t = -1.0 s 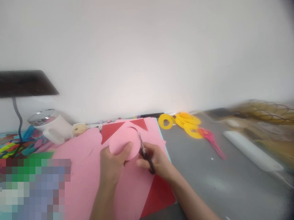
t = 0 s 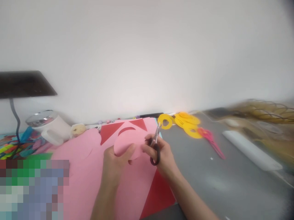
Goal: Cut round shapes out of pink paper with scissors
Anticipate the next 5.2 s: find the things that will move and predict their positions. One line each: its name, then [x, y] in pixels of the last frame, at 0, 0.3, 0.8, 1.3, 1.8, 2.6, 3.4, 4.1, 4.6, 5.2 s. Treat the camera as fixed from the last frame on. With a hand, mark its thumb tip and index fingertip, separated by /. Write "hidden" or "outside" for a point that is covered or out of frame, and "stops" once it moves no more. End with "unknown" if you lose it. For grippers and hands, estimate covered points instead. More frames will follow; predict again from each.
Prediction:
round pink paper cutout: [130, 143] [130, 138] [124, 138] [126, 139] [127, 140] [129, 139] [123, 140] stops
black-handled scissors: [155, 143] [155, 144] [145, 154] [145, 152] [146, 152] [156, 142] [145, 152] [144, 154] stops
left hand: [135, 144]/[133, 153] [138, 142]/[138, 152] [134, 140]/[130, 158] [135, 143]/[128, 162] [135, 143]/[129, 162] [137, 145]/[129, 164] [134, 142]/[127, 161] [135, 143]/[128, 163] [134, 143]/[128, 163] [134, 143]/[126, 161]
right hand: [140, 146]/[145, 141] [139, 146]/[144, 144] [134, 165]/[138, 158] [133, 161]/[142, 157] [132, 161]/[138, 157] [143, 142]/[146, 140] [132, 161]/[137, 157] [133, 165]/[137, 163] [132, 163]/[137, 167] [131, 163]/[135, 164]

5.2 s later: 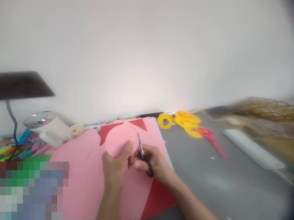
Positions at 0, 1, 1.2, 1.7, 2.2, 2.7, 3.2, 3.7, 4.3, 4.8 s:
round pink paper cutout: [122, 141] [123, 142] [123, 142] [122, 141] [121, 141] [123, 142] [123, 142] [129, 141] [132, 141] [133, 140]
black-handled scissors: [143, 155] [144, 155] [144, 155] [143, 155] [143, 156] [144, 155] [147, 151] [156, 144] stops
left hand: [133, 144]/[126, 163] [133, 144]/[126, 165] [133, 144]/[125, 165] [132, 145]/[125, 159] [132, 143]/[125, 160] [133, 145]/[125, 162] [133, 144]/[127, 163] [136, 145]/[133, 162] [137, 146]/[134, 162] [136, 144]/[136, 157]
right hand: [130, 165]/[134, 165] [133, 168]/[134, 161] [132, 168]/[134, 162] [130, 167]/[136, 164] [130, 169]/[135, 164] [133, 170]/[133, 161] [135, 155]/[140, 153] [141, 146]/[145, 142] [142, 143]/[146, 140] [140, 145]/[146, 145]

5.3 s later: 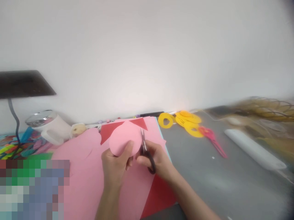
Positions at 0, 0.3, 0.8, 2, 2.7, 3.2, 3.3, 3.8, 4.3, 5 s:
black-handled scissors: [146, 152] [147, 150] [155, 143] [145, 153] stops
left hand: [134, 144]/[127, 164] [135, 145]/[127, 166] [137, 142]/[136, 157] [134, 144]/[130, 164] [134, 144]/[128, 161] [133, 143]/[125, 161] [133, 144]/[126, 161] [134, 144]/[127, 162] [133, 144]/[126, 158] [132, 145]/[125, 159]
right hand: [136, 162]/[140, 159] [135, 155]/[143, 154] [141, 143]/[144, 140] [134, 164]/[137, 160] [133, 162]/[136, 161] [134, 163]/[136, 161] [134, 164]/[137, 162] [135, 165]/[136, 161] [133, 166]/[133, 159] [134, 166]/[138, 161]

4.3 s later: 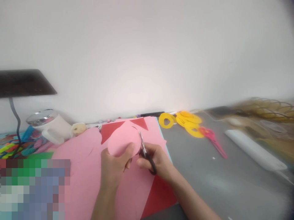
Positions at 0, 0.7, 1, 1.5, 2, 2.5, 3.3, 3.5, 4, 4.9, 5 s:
round pink paper cutout: [124, 142] [124, 142] [124, 142] [124, 142] [124, 142] [123, 142] [127, 142] [127, 143] [129, 143] [129, 142] [132, 142]
black-handled scissors: [146, 153] [145, 153] [145, 153] [146, 154] [146, 154] [146, 154] [153, 147] [153, 146] [157, 142] [152, 147] [159, 142]
right hand: [134, 165]/[134, 159] [135, 166]/[139, 160] [135, 167]/[138, 161] [134, 167]/[140, 161] [134, 168]/[142, 161] [133, 164]/[138, 161] [136, 152]/[143, 145] [137, 151]/[144, 146] [142, 145]/[147, 140] [139, 151]/[147, 151] [144, 142]/[148, 141]

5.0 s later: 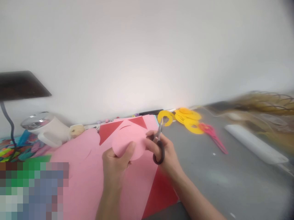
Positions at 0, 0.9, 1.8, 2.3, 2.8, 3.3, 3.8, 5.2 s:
round pink paper cutout: [130, 142] [125, 140] [125, 139] [125, 141] [125, 142] [124, 141] stops
black-handled scissors: [158, 141] [145, 151] [148, 148] [146, 151] [146, 151] [146, 152] stops
left hand: [135, 144]/[127, 160] [131, 140]/[126, 148] [130, 140]/[128, 156] [130, 141]/[123, 162] [130, 142]/[122, 164] [128, 141]/[120, 159] [131, 145]/[123, 158] [132, 145]/[122, 160]
right hand: [142, 141]/[146, 140] [134, 165]/[138, 161] [134, 154]/[140, 153] [135, 162]/[142, 159] [134, 162]/[144, 158] [133, 163]/[141, 160] [132, 164]/[134, 161] [132, 166]/[141, 161]

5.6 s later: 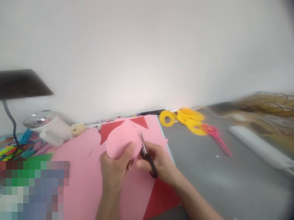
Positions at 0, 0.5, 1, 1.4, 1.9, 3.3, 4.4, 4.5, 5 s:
left hand: [133, 143]/[125, 160] [133, 144]/[125, 162] [132, 143]/[126, 164] [133, 144]/[126, 166] [132, 145]/[127, 165] [133, 145]/[128, 164] [132, 145]/[125, 166] [132, 145]/[125, 166] [133, 146]/[125, 169]

